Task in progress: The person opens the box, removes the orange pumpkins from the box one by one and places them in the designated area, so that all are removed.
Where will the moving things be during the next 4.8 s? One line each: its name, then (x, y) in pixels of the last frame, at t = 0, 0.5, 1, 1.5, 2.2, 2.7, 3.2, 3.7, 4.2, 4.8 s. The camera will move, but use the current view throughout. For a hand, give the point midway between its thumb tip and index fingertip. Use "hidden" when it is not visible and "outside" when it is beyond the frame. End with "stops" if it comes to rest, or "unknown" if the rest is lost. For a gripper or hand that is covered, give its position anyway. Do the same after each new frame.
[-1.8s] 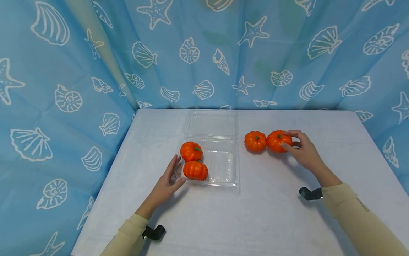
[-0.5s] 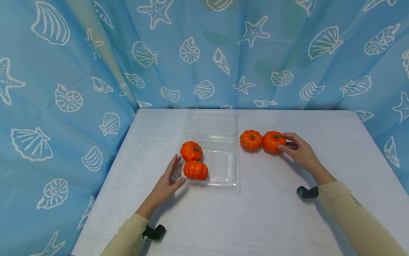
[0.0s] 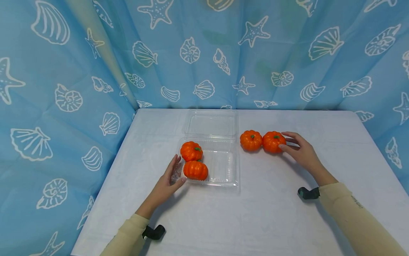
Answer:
orange toy pumpkin: (196, 171) (196, 171) (196, 171) (196, 171) (196, 171) (196, 171) (196, 171) (195, 171) (196, 170) (210, 167)
right hand: (281, 138) (281, 133) (274, 129) (258, 132) (229, 136) (217, 140) (208, 151) (201, 162) (199, 166) (213, 164)

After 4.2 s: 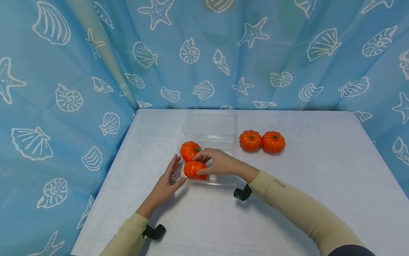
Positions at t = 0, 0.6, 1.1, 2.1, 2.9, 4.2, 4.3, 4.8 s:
orange toy pumpkin: (196, 170) (210, 167) (212, 166) (211, 170) (212, 169) (226, 157) (228, 156) (241, 153)
right hand: (199, 165) (212, 164) (215, 163) (214, 165) (215, 166) (229, 157) (232, 156) (247, 153)

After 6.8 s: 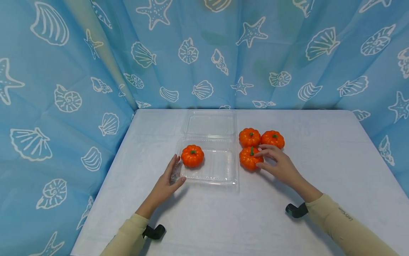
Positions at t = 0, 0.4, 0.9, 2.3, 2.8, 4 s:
orange toy pumpkin: (192, 156) (192, 156) (192, 156) (192, 156) (192, 156) (206, 164)
right hand: (257, 159) (255, 153) (241, 145) (203, 144) (195, 152) (208, 161)

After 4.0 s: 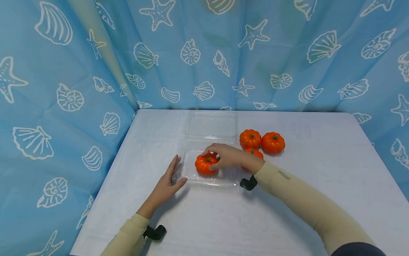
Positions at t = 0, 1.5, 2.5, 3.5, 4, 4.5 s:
orange toy pumpkin: (206, 164) (210, 164) (218, 156) (234, 153) (246, 153) (262, 151)
right hand: (209, 162) (214, 164) (221, 158) (237, 154) (249, 153) (264, 151)

